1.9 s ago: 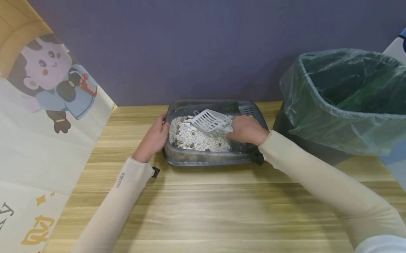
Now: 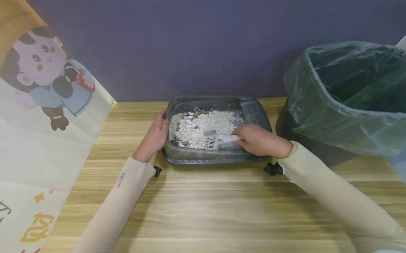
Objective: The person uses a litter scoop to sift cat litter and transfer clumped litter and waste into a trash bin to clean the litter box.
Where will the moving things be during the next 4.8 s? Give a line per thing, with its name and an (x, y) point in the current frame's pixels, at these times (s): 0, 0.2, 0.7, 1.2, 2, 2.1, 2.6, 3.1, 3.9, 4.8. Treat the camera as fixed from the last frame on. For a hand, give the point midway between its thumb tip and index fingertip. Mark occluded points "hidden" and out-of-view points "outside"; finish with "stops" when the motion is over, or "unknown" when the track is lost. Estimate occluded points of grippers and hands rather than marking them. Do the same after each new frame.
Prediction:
white slotted litter scoop: (217, 140) (208, 140) (208, 139) (210, 126) (214, 112) stops
right hand: (234, 143) (226, 143) (226, 142) (232, 132) (239, 124) (240, 123) stops

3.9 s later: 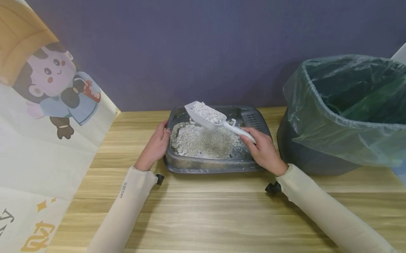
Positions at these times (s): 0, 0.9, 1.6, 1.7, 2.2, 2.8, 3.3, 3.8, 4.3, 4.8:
white slotted litter scoop: (217, 120) (217, 121) (218, 120) (218, 122) (216, 125) (225, 127) (229, 127) (222, 122) (213, 122) (216, 120)
right hand: (243, 134) (243, 132) (244, 133) (244, 134) (242, 135) (246, 130) (252, 131) (251, 132) (243, 134) (243, 130)

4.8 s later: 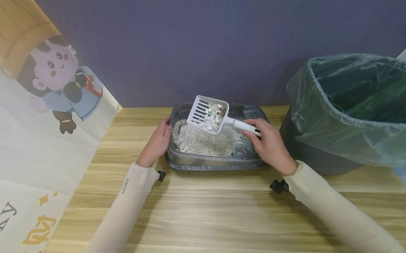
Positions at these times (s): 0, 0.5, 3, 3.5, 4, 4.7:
white slotted litter scoop: (219, 117) (226, 123) hidden hidden (303, 71) (231, 141)

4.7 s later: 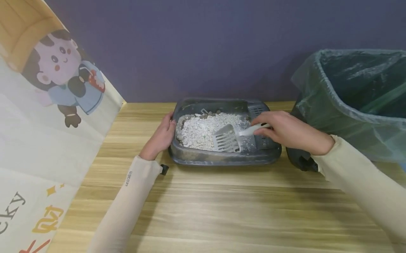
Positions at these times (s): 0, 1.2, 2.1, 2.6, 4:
white slotted litter scoop: (235, 136) (211, 138) (215, 119) (218, 119) (222, 116)
right hand: (255, 131) (232, 144) (242, 132) (244, 128) (246, 127)

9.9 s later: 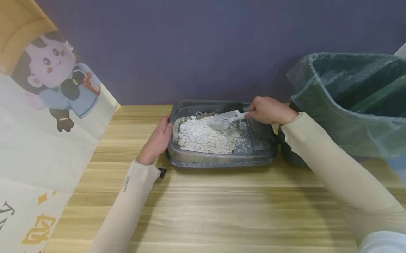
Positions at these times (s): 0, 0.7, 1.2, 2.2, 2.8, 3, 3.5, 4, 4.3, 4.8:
white slotted litter scoop: (228, 119) (222, 121) (210, 122) (216, 119) (219, 119) (219, 119) (219, 118) (219, 118) (220, 115) (219, 119)
right hand: (248, 116) (238, 119) (226, 122) (241, 127) (245, 129) stops

